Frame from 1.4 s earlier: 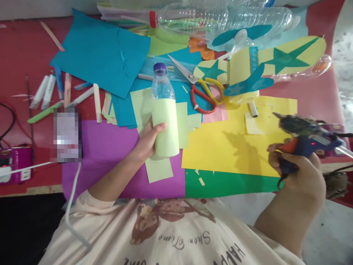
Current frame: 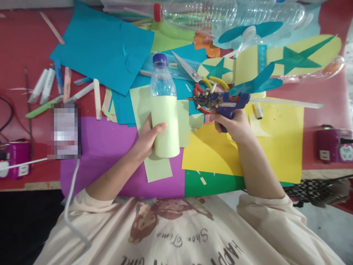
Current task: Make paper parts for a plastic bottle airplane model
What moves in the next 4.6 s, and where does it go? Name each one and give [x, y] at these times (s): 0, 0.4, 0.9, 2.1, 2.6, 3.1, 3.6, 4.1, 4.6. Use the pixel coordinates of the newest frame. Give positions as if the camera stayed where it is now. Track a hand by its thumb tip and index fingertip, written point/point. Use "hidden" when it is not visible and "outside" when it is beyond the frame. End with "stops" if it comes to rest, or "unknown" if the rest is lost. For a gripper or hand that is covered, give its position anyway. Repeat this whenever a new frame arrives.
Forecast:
plastic bottle wrapped in light green paper: [164, 110] [164, 109] [163, 109] [159, 106] [156, 103] [153, 100] [148, 98] [143, 94] [138, 91]
blue hot glue gun: [223, 102] [223, 103] [223, 103] [219, 105] [217, 107] [214, 109] [212, 112] [209, 114] [206, 118]
left hand: [168, 123]/[165, 111] [167, 122]/[165, 111] [167, 122]/[165, 111] [165, 119]/[160, 108] [160, 117]/[158, 105] [158, 115]/[156, 103] [154, 111]/[153, 103] [148, 108]/[148, 97] [142, 105]/[145, 99]
right hand: [210, 116]/[217, 121] [207, 116]/[216, 121] [208, 116]/[214, 118] [207, 119]/[214, 122] [205, 119]/[213, 116] [205, 123]/[211, 122] [203, 125]/[211, 124] [202, 127]/[206, 122] [199, 131]/[205, 127]

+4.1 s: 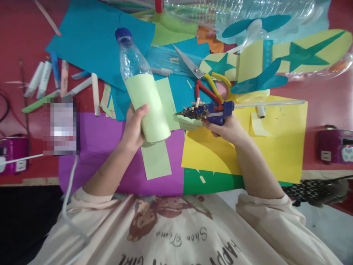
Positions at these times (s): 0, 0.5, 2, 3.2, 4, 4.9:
plastic bottle wrapped in light green paper: [142, 90] [137, 87] [137, 86] [149, 95] [152, 97] [162, 106]
blue hot glue gun: [210, 112] [206, 116] [209, 115] [241, 111] [281, 128] [281, 128]
left hand: [148, 105]/[148, 93] [141, 101]/[145, 95] [143, 99]/[144, 97] [153, 108]/[150, 97] [155, 109]/[154, 102] [162, 112]/[171, 111]
right hand: [203, 125]/[206, 120] [199, 130]/[206, 125] [201, 127]/[205, 123] [228, 121]/[230, 128] [255, 130]/[249, 128] [177, 133]/[169, 115]

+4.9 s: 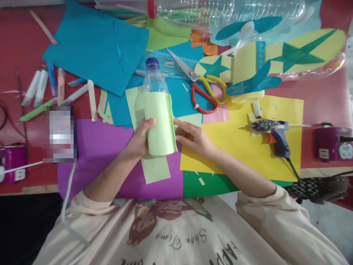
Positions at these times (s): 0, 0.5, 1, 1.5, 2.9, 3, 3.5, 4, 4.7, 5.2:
plastic bottle wrapped in light green paper: [158, 110] [161, 116] [167, 123] [162, 114] [146, 105] [152, 107] [167, 117] [165, 116] [131, 99] [146, 81]
left hand: [158, 117]/[168, 115] [155, 117]/[174, 119] [161, 122]/[177, 128] [163, 121]/[171, 120] [144, 110]/[162, 112] [149, 115]/[167, 115] [167, 129]/[170, 115] [166, 128]/[170, 115] [128, 102]/[150, 105] [153, 113]/[156, 106]
right hand: [175, 137]/[166, 119] [181, 137]/[166, 127] [189, 127]/[176, 112] [182, 138]/[185, 108] [182, 147]/[175, 131] [184, 147]/[177, 129] [189, 139]/[187, 120] [186, 134]/[176, 117] [173, 158]/[162, 133] [178, 132]/[176, 112]

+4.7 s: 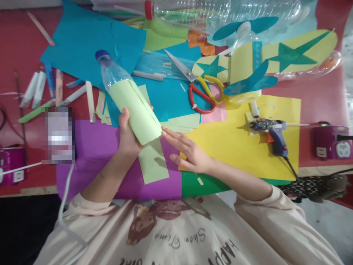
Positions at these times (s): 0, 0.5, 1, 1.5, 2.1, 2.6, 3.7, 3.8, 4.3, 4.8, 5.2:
plastic bottle wrapped in light green paper: [129, 100] [144, 82] stops
light green paper strip: [152, 155] [152, 155] [152, 141] [161, 152] [164, 125] [160, 126] [174, 126] [176, 130] [173, 138] [174, 141] [173, 141]
left hand: [126, 103]/[148, 105] [151, 114]/[154, 106] [157, 122]/[153, 104] [170, 135]/[174, 120] [157, 118]/[146, 97] [150, 114]/[143, 101] [168, 130]/[163, 121] [170, 133]/[165, 122] [167, 129]/[165, 113] [168, 130]/[168, 118] [168, 129]/[168, 119]
right hand: [171, 158]/[160, 133] [177, 132]/[174, 112] [179, 131]/[175, 111] [187, 124]/[181, 113] [187, 126]/[178, 113] [170, 156]/[158, 152] [184, 123]/[191, 115] [186, 122]/[189, 123] [178, 129]/[188, 136] [180, 124]/[189, 132] [179, 125]/[189, 132]

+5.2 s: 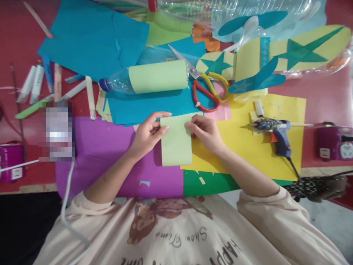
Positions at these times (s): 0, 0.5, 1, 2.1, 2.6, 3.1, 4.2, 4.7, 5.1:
light green paper strip: [176, 140] [177, 140] [177, 140] [175, 142] [175, 150] [181, 133] [175, 111] [175, 111] [179, 110]
left hand: [171, 127]/[170, 117] [171, 127]/[170, 118] [171, 127]/[170, 119] [170, 127]/[171, 122] [172, 136]/[176, 132] [176, 139]/[175, 124] [147, 107]/[145, 107] [149, 112]/[148, 102] [155, 117]/[151, 97]
right hand: [183, 123]/[192, 131] [183, 123]/[192, 131] [183, 122]/[193, 132] [184, 122]/[192, 133] [180, 131]/[184, 136] [194, 115]/[197, 123] [201, 109]/[204, 119] [202, 107]/[206, 118] [206, 104]/[209, 115]

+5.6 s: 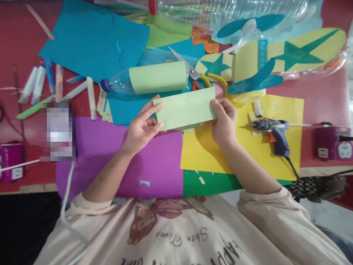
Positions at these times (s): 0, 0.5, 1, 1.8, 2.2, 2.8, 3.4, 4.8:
light green paper strip: [185, 109] [186, 108] [191, 117] [181, 128] [181, 128] [181, 128] [183, 131] [187, 140]
white marker with black cap: [257, 108] [257, 108] [257, 108] [257, 108] [245, 105] [229, 100] [201, 99] [208, 119]
left hand: [166, 127]/[164, 105] [168, 130]/[167, 103] [160, 131]/[169, 122] [182, 154]/[189, 149] [180, 155]/[188, 149] [179, 151]/[183, 147] [184, 154]/[180, 155] [184, 149]/[188, 144]
right hand: [212, 99]/[212, 109] [214, 99]/[211, 108] [198, 113]/[202, 118] [265, 103]/[263, 105] [254, 106]/[261, 105] [232, 116]/[226, 121] [200, 109]/[199, 110] [199, 110]/[199, 115]

